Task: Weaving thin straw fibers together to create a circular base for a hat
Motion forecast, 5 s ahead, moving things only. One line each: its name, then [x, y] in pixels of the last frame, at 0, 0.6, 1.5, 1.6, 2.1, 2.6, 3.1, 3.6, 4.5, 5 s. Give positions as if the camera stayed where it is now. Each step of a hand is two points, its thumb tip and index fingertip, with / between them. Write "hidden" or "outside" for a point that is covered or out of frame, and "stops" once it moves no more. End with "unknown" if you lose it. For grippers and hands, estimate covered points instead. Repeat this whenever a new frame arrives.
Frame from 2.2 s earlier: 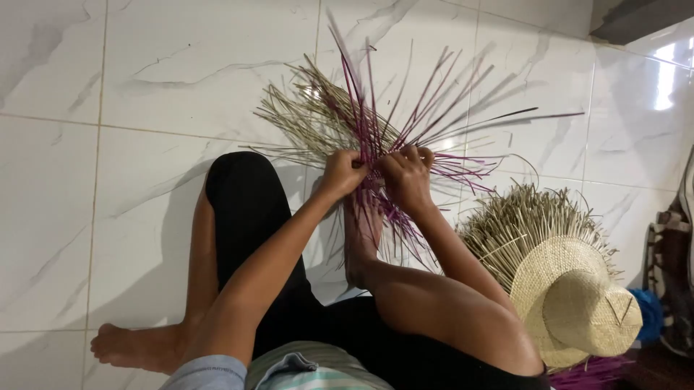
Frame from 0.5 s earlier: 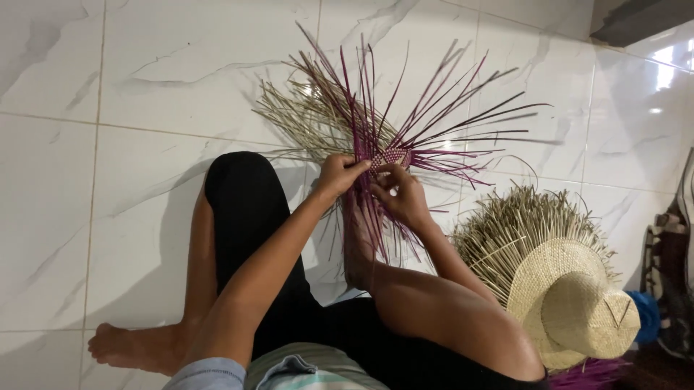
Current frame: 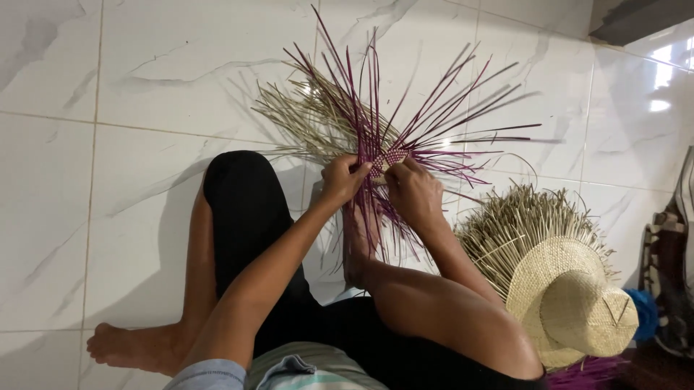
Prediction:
purple and natural straw woven hat base: [384, 163] [380, 163] [375, 164] [374, 164] [386, 169] [385, 161] [379, 159] [372, 164] [367, 165] [365, 168]
left hand: [365, 166]/[365, 168] [366, 162]/[362, 169] [359, 165]/[360, 169] [363, 165]/[360, 169] [374, 175]/[347, 179] [361, 170]/[357, 170] [352, 169]/[351, 164] [349, 162]/[348, 162] stops
right hand: [391, 175]/[392, 176] [379, 164]/[377, 162] [364, 167]/[368, 161] [358, 170]/[366, 167] [303, 215]/[309, 211] [319, 194]/[315, 194] [372, 174]/[376, 171] [378, 168]/[377, 163] [354, 166]/[361, 168] [355, 159]/[365, 155]

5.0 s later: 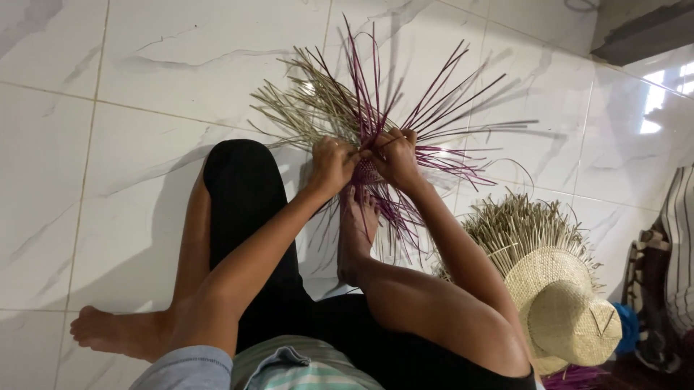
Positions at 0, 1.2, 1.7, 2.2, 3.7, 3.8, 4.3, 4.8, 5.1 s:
purple and natural straw woven hat base: [372, 166] [373, 164] [375, 163] [375, 162] [375, 162] [375, 161] [381, 154] [378, 161] [380, 161]
right hand: [362, 157]/[373, 153] [371, 156]/[374, 155] [371, 165]/[378, 171] [366, 154]/[378, 150] [369, 145]/[375, 150] [368, 152]/[374, 146] [375, 176]/[381, 180] [371, 159]/[369, 156] [368, 158]/[370, 150]

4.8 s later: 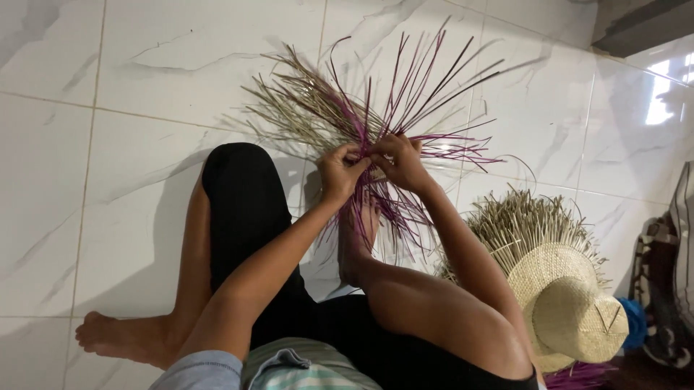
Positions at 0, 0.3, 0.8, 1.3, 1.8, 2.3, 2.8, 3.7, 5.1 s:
left hand: [368, 159]/[362, 150] [366, 157]/[360, 161] [368, 169]/[358, 169] [355, 162]/[352, 158] [354, 158]/[354, 156] [355, 157]/[353, 154] [354, 158]/[353, 156] [357, 154]/[357, 151] [361, 155]/[359, 151]
right hand: [370, 160]/[368, 156] [367, 158]/[368, 151] [382, 169]/[381, 185] [377, 173]/[378, 177] [372, 162]/[363, 148] [360, 149]/[369, 142] [359, 166]/[363, 161] [361, 153]/[370, 151] [361, 153]/[371, 152]

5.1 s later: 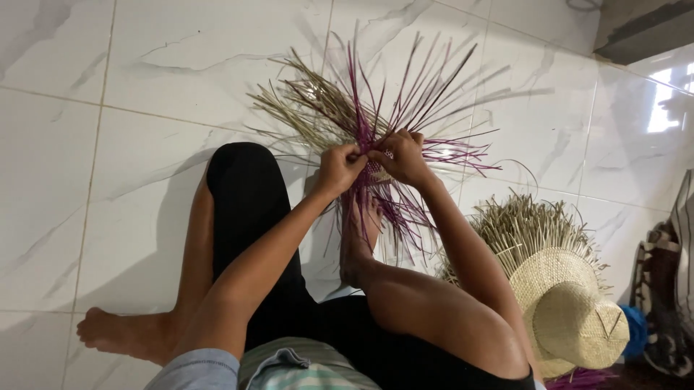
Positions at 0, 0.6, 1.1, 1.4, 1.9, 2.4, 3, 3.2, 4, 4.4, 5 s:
purple and natural straw woven hat base: [377, 163] [378, 163] [380, 161] [381, 157] [380, 159] [377, 162] [383, 154] [383, 154] [394, 160] [390, 161] [386, 158]
left hand: [366, 158]/[364, 154] [370, 161]/[364, 166] [369, 157]/[366, 159] [365, 156]/[364, 162] [366, 158]/[364, 164] [370, 162]/[360, 167] [367, 155]/[360, 166] [376, 156]/[370, 162] [356, 161]/[352, 167] [353, 164]/[350, 162] [358, 161]/[357, 157]
right hand: [367, 156]/[376, 155] [377, 154]/[379, 151] [370, 156]/[380, 154] [373, 166]/[376, 167] [369, 162]/[377, 160] [375, 144]/[379, 150] [372, 178]/[379, 175] [381, 168]/[382, 166] [337, 184]/[331, 178] [331, 191]/[322, 186] [372, 172]/[372, 181]

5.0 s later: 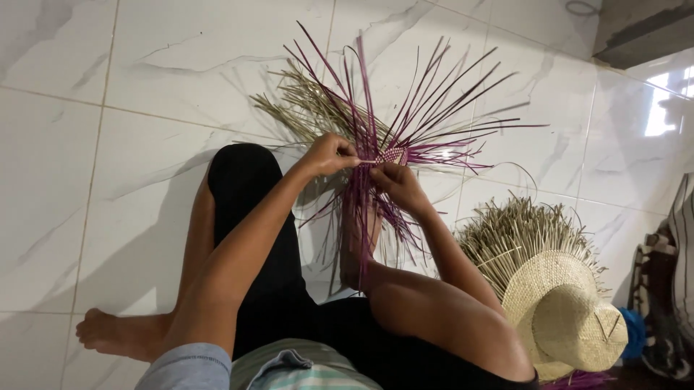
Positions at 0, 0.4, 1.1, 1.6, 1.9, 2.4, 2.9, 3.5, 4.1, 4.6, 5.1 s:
purple and natural straw woven hat base: [385, 159] [376, 162] stops
right hand: [372, 173]/[371, 183] [372, 155]/[368, 153] [362, 163]/[375, 160] [362, 153]/[374, 152] [361, 154]/[376, 150] [363, 150]/[376, 148] [372, 151]/[378, 151] [367, 154]/[377, 152] [371, 165]/[372, 159] [371, 160]/[376, 164] [368, 156]/[376, 150]

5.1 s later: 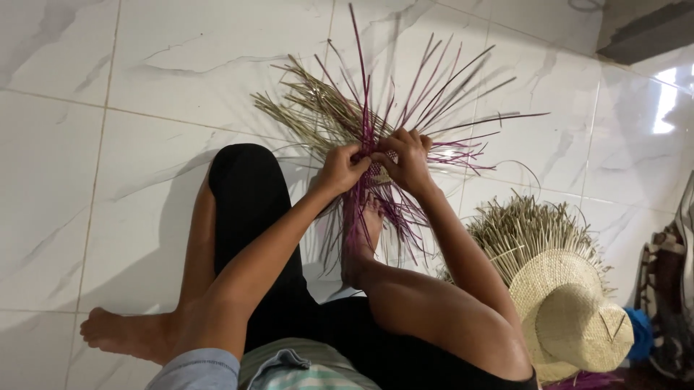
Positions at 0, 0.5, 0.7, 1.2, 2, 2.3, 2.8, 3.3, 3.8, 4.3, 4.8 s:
purple and natural straw woven hat base: [378, 164] [379, 167] [380, 165] [381, 157] [394, 164] [389, 162] [386, 160] [374, 165] stops
left hand: [369, 155]/[365, 164] [372, 162]/[366, 169] [370, 156]/[364, 167] [371, 161]/[366, 163] [378, 157]/[360, 169] [377, 170]/[365, 170] [356, 162]/[355, 162] [359, 160]/[358, 156] stops
right hand: [370, 157]/[379, 150] [378, 150]/[381, 153] [376, 156]/[377, 151] [380, 168]/[382, 165] [328, 196]/[326, 193] [364, 163]/[367, 157] [375, 172]/[376, 180] [362, 159]/[370, 148] [367, 163]/[367, 161] [362, 155]/[373, 150] [365, 156]/[369, 157]

